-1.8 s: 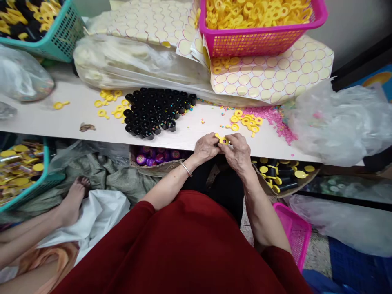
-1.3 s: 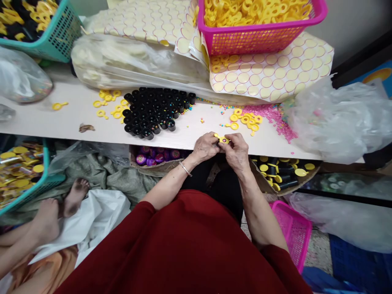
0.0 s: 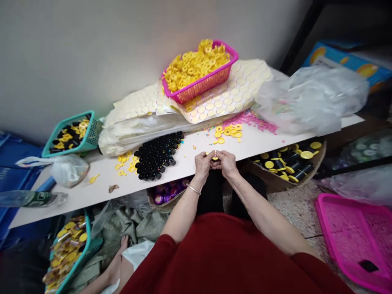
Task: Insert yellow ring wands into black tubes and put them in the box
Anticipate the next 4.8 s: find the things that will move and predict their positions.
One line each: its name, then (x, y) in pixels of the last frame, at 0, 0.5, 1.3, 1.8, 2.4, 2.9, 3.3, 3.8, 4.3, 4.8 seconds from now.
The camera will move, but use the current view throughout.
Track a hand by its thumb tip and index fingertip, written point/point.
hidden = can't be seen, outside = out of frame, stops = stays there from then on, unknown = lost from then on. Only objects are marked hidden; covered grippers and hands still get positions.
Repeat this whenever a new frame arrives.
yellow ring wand: (215, 158) (237, 174) (262, 213) (260, 215) (301, 165) hidden hidden hidden hidden hidden
black tube: (215, 162) (233, 179) (254, 211) (255, 213) (309, 163) hidden hidden hidden hidden hidden
black tube: (171, 162) (171, 162) (171, 162) (171, 162) (171, 162) (171, 163) (176, 160) (211, 154) (216, 154) (218, 154)
left hand: (216, 149)/(213, 157) (245, 182)/(240, 172) (267, 225)/(270, 214) (263, 222)/(269, 218) (221, 178)/(217, 171) (178, 159)/(171, 164) (180, 160)/(175, 160) (214, 157)/(211, 153) (221, 157)/(217, 151) (224, 157)/(220, 152)
right hand: (214, 151)/(215, 155) (245, 171)/(240, 173) (264, 215)/(255, 198) (263, 223)/(250, 205) (283, 164)/(290, 155) unknown

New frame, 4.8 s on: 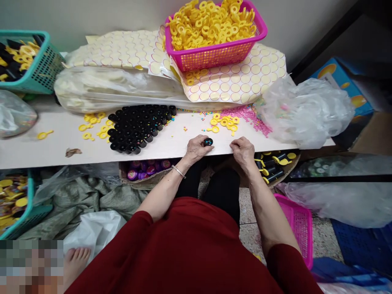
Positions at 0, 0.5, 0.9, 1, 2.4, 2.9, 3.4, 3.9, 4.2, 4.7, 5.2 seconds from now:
yellow ring wand: hidden (232, 129) (232, 129) (232, 129) (242, 135) (236, 133) (228, 137) (210, 144) stops
left hand: (212, 147)/(210, 140) (210, 148)/(212, 144) (210, 148)/(213, 144) (211, 148)/(213, 144) (213, 149)/(212, 142) (214, 149)/(212, 143) (215, 150)/(213, 144) (215, 149)/(213, 148) (209, 147)/(212, 146) (210, 140)/(212, 144) (212, 137)/(210, 145)
right hand: (232, 144)/(229, 145) (211, 142)/(209, 143) (211, 142)/(209, 145) (211, 142)/(209, 144) (245, 138)/(243, 135) (236, 135)/(236, 132) (227, 140)/(227, 135) (211, 146)/(209, 143) stops

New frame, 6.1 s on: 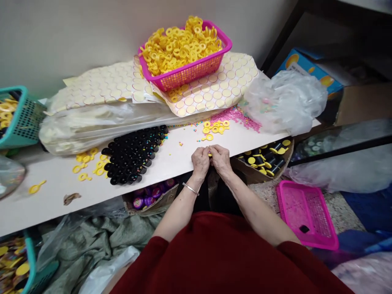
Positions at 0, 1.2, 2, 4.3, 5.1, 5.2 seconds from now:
black tube: (210, 159) hidden (263, 209) hidden hidden hidden
yellow ring wand: (210, 154) (277, 212) (270, 208) hidden hidden hidden
left hand: (207, 148)/(209, 154) (273, 213)/(274, 208) (273, 214)/(270, 209) (160, 149)/(154, 149) (201, 153)/(199, 148) (208, 154)/(206, 148)
right hand: (209, 148)/(208, 150) (276, 219)/(272, 196) (269, 212)/(263, 197) (271, 142)/(273, 140) (244, 135)/(241, 132) (245, 135)/(243, 131)

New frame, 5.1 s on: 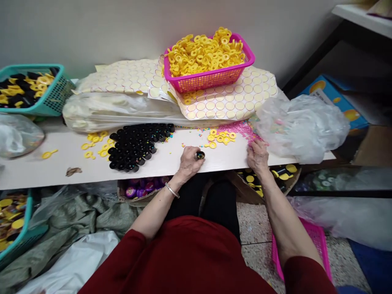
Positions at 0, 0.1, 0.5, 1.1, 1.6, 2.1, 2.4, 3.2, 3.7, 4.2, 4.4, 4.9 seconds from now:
black tube: (200, 155) (206, 156) (208, 155) (209, 156) (210, 156) (210, 156) stops
left hand: (200, 156)/(200, 151) (207, 159)/(207, 153) (211, 161)/(211, 152) (212, 161)/(212, 154) (212, 161)/(212, 154) (212, 161)/(213, 154) (212, 162)/(213, 155) (213, 162)/(213, 154) (215, 162)/(214, 159) stops
right hand: (250, 148)/(248, 144) (251, 149)/(250, 144) (264, 153)/(261, 150) (250, 154)/(249, 158) (250, 154)/(248, 155) (247, 155)/(245, 156) (247, 155)/(245, 157) (245, 161)/(245, 160) (220, 157)/(218, 159) (214, 157)/(212, 160) (213, 157)/(211, 160) (217, 147)/(213, 147)

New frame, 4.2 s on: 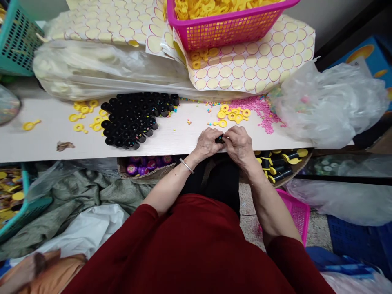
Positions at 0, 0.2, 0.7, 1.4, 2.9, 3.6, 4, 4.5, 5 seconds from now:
yellow ring wand: (222, 123) (222, 123) (222, 123) (241, 139) (222, 135) stops
left hand: (224, 142)/(223, 140) (223, 142)/(223, 140) (222, 144)/(222, 139) (222, 144)/(222, 136) (224, 131)/(221, 135) (226, 129)/(220, 136) stops
right hand: (224, 136)/(221, 140) (224, 137)/(220, 140) (227, 126)/(222, 125) (244, 132)/(243, 135) (220, 136)/(219, 138) (226, 128)/(223, 133) stops

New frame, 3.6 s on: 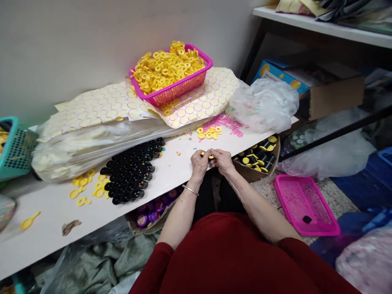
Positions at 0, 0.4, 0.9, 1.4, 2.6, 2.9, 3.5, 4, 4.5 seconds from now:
black tube: (209, 160) (211, 160) (210, 159) (210, 159) (208, 164) (216, 177) (232, 208) (225, 201) (207, 162)
yellow ring wand: (209, 156) (210, 156) (210, 155) (210, 155) (211, 161) (220, 174) (241, 212) (233, 199) (210, 157)
left hand: (209, 149)/(208, 156) (210, 149)/(209, 155) (207, 149)/(208, 156) (208, 149)/(207, 156) (215, 162)/(212, 159) (227, 178)/(222, 172) (245, 221)/(244, 202) (239, 209)/(235, 193) (215, 160)/(211, 157)
right hand: (209, 149)/(209, 153) (209, 148)/(209, 152) (210, 149)/(209, 152) (210, 150)/(208, 152) (212, 155)/(215, 157) (224, 167)/(221, 171) (238, 200)/(229, 195) (243, 179)/(230, 192) (208, 161)/(210, 156)

